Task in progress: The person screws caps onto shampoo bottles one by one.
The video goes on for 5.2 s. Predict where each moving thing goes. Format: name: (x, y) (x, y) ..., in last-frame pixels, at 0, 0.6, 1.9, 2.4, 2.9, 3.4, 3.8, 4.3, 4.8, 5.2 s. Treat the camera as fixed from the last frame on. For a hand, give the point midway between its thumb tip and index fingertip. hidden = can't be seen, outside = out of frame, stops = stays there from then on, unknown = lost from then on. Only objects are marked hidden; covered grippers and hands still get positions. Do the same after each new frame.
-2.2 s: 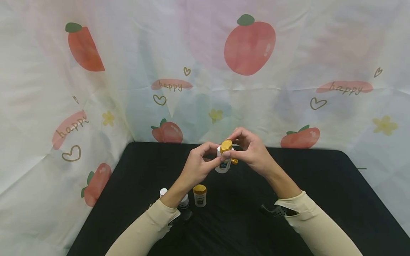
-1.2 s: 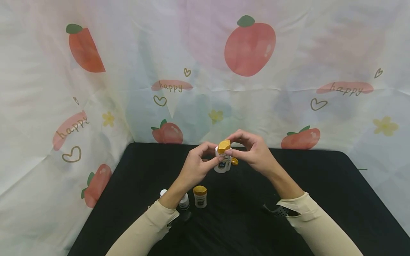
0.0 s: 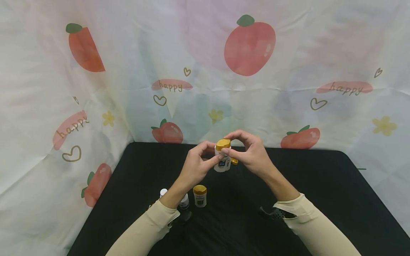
small white shampoo bottle: (222, 160) (222, 160) (222, 161) (221, 163) (223, 166) (221, 175) (220, 181) (220, 187) (221, 191) (220, 196)
gold bottle cap: (223, 144) (222, 144) (223, 145) (223, 147) (223, 150) (221, 159) (220, 167) (220, 173) (221, 178) (220, 184)
left hand: (229, 153) (228, 153) (229, 154) (229, 155) (230, 157) (229, 166) (227, 173) (227, 178) (229, 183) (227, 188)
right hand: (232, 145) (231, 146) (230, 147) (231, 149) (231, 152) (230, 160) (230, 168) (229, 174) (230, 179) (229, 183)

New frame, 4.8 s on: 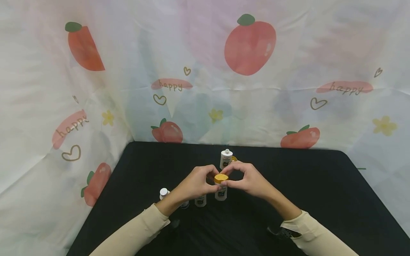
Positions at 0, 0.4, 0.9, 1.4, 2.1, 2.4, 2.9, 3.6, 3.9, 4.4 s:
gold bottle cap: (221, 178) (220, 183) (219, 187) stops
left hand: (229, 183) (227, 188) (226, 190) (225, 190) (226, 191) (226, 191) (226, 191) (225, 170) (224, 162) (225, 154)
right hand: (230, 178) (228, 183) (228, 186) (228, 186) (228, 187) (228, 187) (228, 187) (238, 171) (243, 165) (246, 160)

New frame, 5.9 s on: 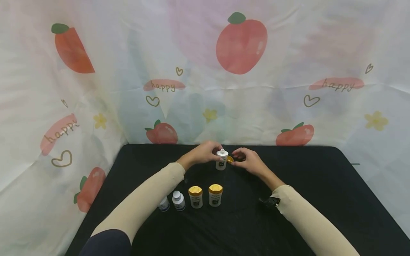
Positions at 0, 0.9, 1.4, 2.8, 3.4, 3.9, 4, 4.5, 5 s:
small white shampoo bottle: (221, 161) (220, 158) (215, 153) (203, 150) (203, 154) (207, 160) (208, 162) (211, 164) (213, 164)
gold bottle cap: (230, 160) (229, 158) (229, 158) (231, 154) (232, 151) (231, 151) (230, 150) (227, 150) (226, 146)
left hand: (230, 157) (228, 154) (223, 149) (211, 145) (212, 148) (216, 154) (218, 154) (223, 158) (224, 158)
right hand: (239, 159) (236, 160) (235, 159) (237, 155) (238, 153) (238, 152) (238, 152) (234, 152) (231, 148)

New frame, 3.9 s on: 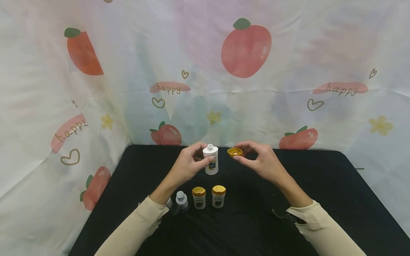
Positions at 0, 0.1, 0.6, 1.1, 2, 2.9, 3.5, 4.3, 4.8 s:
small white shampoo bottle: (211, 161) (212, 162) (215, 165) stops
gold bottle cap: (235, 151) (234, 151) (231, 151) (230, 147) (222, 148) (222, 150) stops
left hand: (220, 155) (222, 155) (226, 159) stops
right hand: (242, 153) (242, 153) (238, 153) (235, 149) (229, 151) (228, 152) (230, 151) (229, 153) (227, 149)

